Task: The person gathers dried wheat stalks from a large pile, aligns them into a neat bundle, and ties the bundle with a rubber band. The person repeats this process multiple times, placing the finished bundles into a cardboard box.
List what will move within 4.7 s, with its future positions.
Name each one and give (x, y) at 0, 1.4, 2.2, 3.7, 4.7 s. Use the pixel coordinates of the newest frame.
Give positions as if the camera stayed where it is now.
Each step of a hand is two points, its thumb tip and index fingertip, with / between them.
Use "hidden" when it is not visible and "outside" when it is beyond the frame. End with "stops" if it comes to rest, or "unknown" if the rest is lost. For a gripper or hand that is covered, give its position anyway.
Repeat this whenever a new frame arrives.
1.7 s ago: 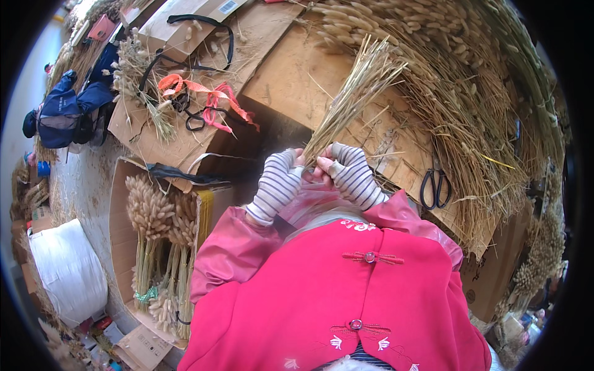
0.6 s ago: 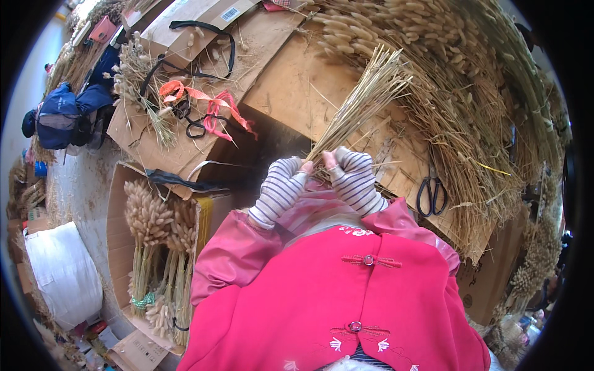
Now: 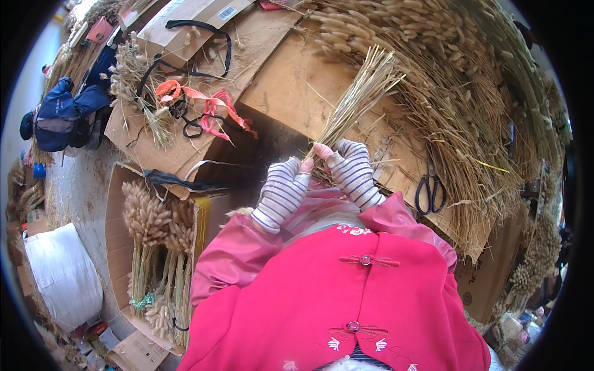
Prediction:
bundle of dried grass stalks: (329, 135) (306, 174) (306, 128) (315, 146) (306, 142)
left hand: (310, 161)/(303, 180) (265, 226)/(259, 231) (284, 184)/(269, 184) (309, 177)/(308, 173) (296, 178)/(296, 164)
right hand: (320, 147)/(328, 161) (361, 108)/(354, 114) (305, 138)/(300, 115) (360, 119)/(363, 102) (325, 134)/(326, 134)

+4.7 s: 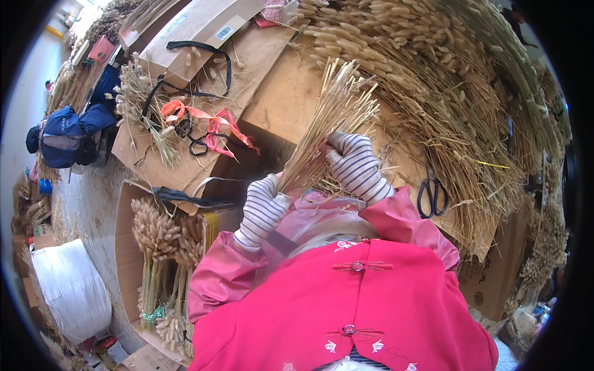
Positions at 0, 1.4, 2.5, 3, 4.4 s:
bundle of dried grass stalks: (306, 156) (298, 156) (285, 155) (313, 161) (305, 162)
left hand: (299, 191)/(299, 177) (298, 182)/(302, 183) (284, 183)/(284, 191) (299, 197)/(300, 204) (293, 194)/(292, 204)
right hand: (324, 147)/(325, 146) (305, 167)/(304, 177) (318, 180)/(323, 174) (348, 135)/(344, 127) (383, 133)/(376, 133)

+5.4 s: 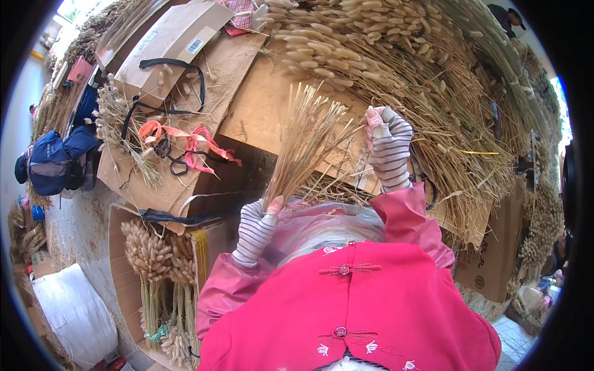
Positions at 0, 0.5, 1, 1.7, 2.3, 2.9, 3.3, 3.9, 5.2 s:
bundle of dried grass stalks: (291, 169) (287, 173) (283, 169) (294, 176) (295, 177) (292, 175) (309, 189) (308, 186) (294, 161)
left hand: (281, 198)/(280, 217) (277, 204)/(276, 218) (271, 204)/(269, 219) (277, 209)/(275, 219) (276, 212)/(275, 215) (276, 209)/(274, 218) (288, 222)/(288, 220) (286, 218)/(286, 223) (287, 190)/(295, 183)
right hand: (371, 109)/(367, 124) (413, 103)/(408, 111) (333, 149)/(335, 150) (400, 103)/(395, 118) (342, 121)/(345, 131) (352, 118)/(357, 129) (366, 104)/(359, 112) (413, 99)/(405, 109) (300, 167)/(297, 154)

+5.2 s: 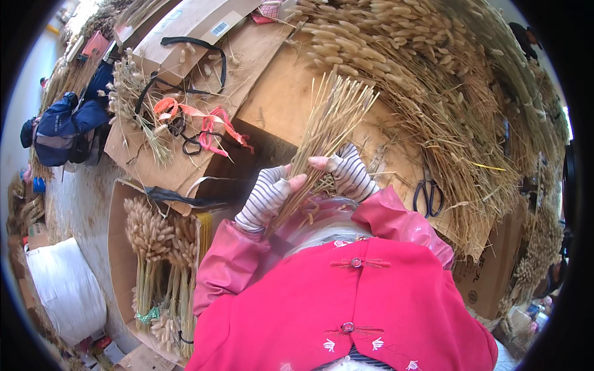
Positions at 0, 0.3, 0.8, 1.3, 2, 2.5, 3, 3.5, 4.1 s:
bundle of dried grass stalks: (312, 152) (305, 163) (304, 175) (313, 168) (309, 169) (340, 155) (339, 148) (321, 149) (319, 153)
left hand: (301, 180)/(309, 175) (292, 174)/(289, 163) (291, 177)/(300, 166) (323, 200)/(323, 175) (316, 218)/(315, 203) (336, 194)/(316, 150) (334, 178)/(337, 173) (316, 174)/(323, 175) (314, 179)/(321, 177)
right hand: (317, 158)/(314, 145) (318, 166)/(312, 144) (316, 163)/(313, 158) (312, 160)/(314, 156) (421, 110)/(413, 109) (341, 127)/(335, 131) (347, 127)/(339, 128) (367, 117)/(359, 129) (362, 120)/(356, 130)

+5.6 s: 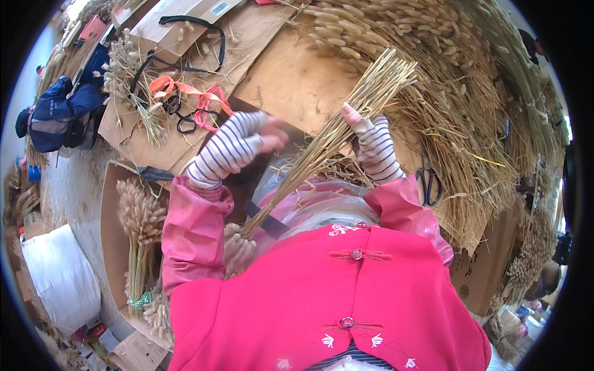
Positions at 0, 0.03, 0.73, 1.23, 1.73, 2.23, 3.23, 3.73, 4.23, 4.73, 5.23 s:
bundle of dried grass stalks: (317, 152) (317, 153) (358, 135) (388, 128) (350, 109) (338, 96) (357, 83) (446, 152) (440, 137) (450, 140) (466, 147)
thin yellow tie: hidden hidden hidden hidden (485, 161) (494, 165) hidden hidden (449, 138) (456, 146) (466, 156)
left hand: (277, 141)/(284, 123) (280, 151)/(289, 135) (341, 166)/(341, 152) (366, 157)/(361, 169) (339, 123)/(340, 129) (331, 117)/(328, 120) (354, 98)/(343, 110) (441, 159)/(437, 154) (426, 144)/(446, 118) (427, 152)/(449, 127) (464, 154)/(453, 163)
right hand: (347, 108)/(347, 111) (347, 108)/(347, 110) (365, 103)/(355, 103) (369, 110)/(373, 102) (458, 192)/(460, 188) (459, 155)/(467, 147) (416, 193)/(418, 194) (431, 158)/(427, 147) (442, 155)/(440, 150) (454, 150)/(445, 155) (466, 163)/(457, 159)

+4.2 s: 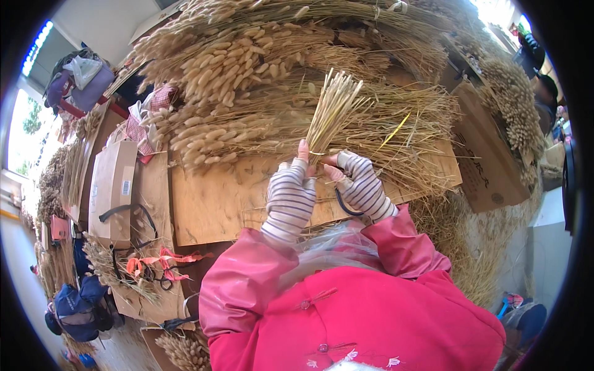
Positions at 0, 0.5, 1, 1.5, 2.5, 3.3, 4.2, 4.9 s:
bundle of dried grass stalks: (314, 158) (325, 149) (332, 149) (316, 148) (277, 137) (249, 143) (270, 175) (255, 174)
black scissors: (345, 198) (345, 198) (345, 198) (345, 198) (334, 183) (307, 199) (301, 220) (301, 220)
thin yellow tie: (317, 154) (332, 150) (333, 159) (315, 151) (283, 139) (247, 144) (269, 178) (255, 185)
left hand: (309, 175)/(303, 140) (319, 177)/(315, 140) (333, 158)/(334, 171) (317, 155)/(311, 161) (279, 134)/(288, 146) (255, 141)/(259, 153) (274, 174)/(281, 196) (262, 185)/(257, 196)
right hand: (325, 172)/(325, 165) (334, 154)/(331, 166) (344, 160)/(334, 165) (359, 182)/(360, 179) (324, 196)/(333, 190) (314, 197)/(317, 187) (287, 186)/(286, 181) (280, 183)/(278, 180)

